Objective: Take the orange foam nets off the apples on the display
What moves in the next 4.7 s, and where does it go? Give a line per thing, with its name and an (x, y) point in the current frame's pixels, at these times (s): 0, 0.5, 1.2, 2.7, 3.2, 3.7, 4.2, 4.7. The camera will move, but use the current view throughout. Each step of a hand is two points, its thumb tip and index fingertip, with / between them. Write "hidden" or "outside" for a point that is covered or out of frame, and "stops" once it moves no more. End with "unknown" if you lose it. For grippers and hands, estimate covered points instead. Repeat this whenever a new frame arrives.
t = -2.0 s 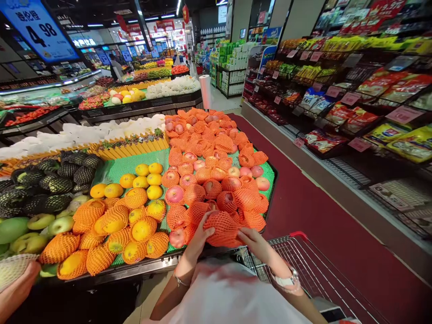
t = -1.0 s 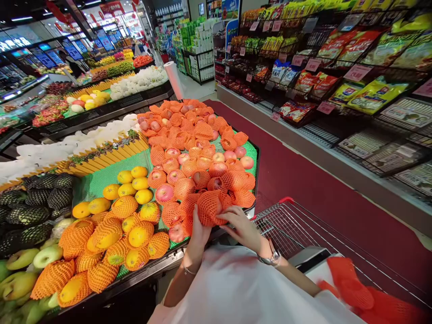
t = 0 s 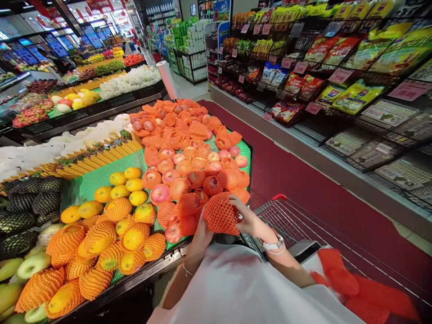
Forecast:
orange foam net: (221, 214) (227, 217) (228, 199) hidden hidden hidden hidden hidden
red apple: (219, 214) (225, 217) (226, 200) hidden hidden hidden hidden hidden
orange foam net: hidden hidden hidden hidden hidden hidden (229, 194) (222, 201)
left hand: (210, 213)/(213, 203) (222, 214)/(215, 200) (220, 200)/(218, 191) (228, 215)/(233, 209) (243, 221)/(248, 219) (251, 213)/(257, 212) (218, 197)/(214, 189) (212, 203)/(207, 205)
right hand: (229, 223)/(222, 203) (237, 226)/(224, 207) (247, 206)/(255, 183) unknown

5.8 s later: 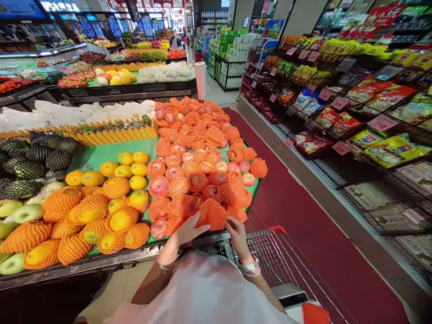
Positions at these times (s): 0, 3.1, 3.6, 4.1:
orange foam net: (213, 215) hidden (198, 225) (186, 231)
red apple: hidden (189, 190) (181, 214) hidden

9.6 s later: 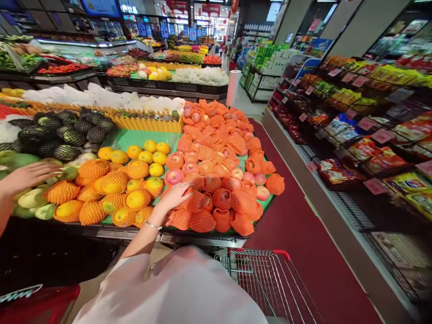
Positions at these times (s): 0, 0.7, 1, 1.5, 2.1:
orange foam net: hidden hidden hidden (198, 202) (207, 207)
left hand: (192, 193)/(193, 186) (189, 194)/(191, 187) (195, 199)/(200, 194) (186, 194)/(185, 186) (194, 200)/(193, 200)

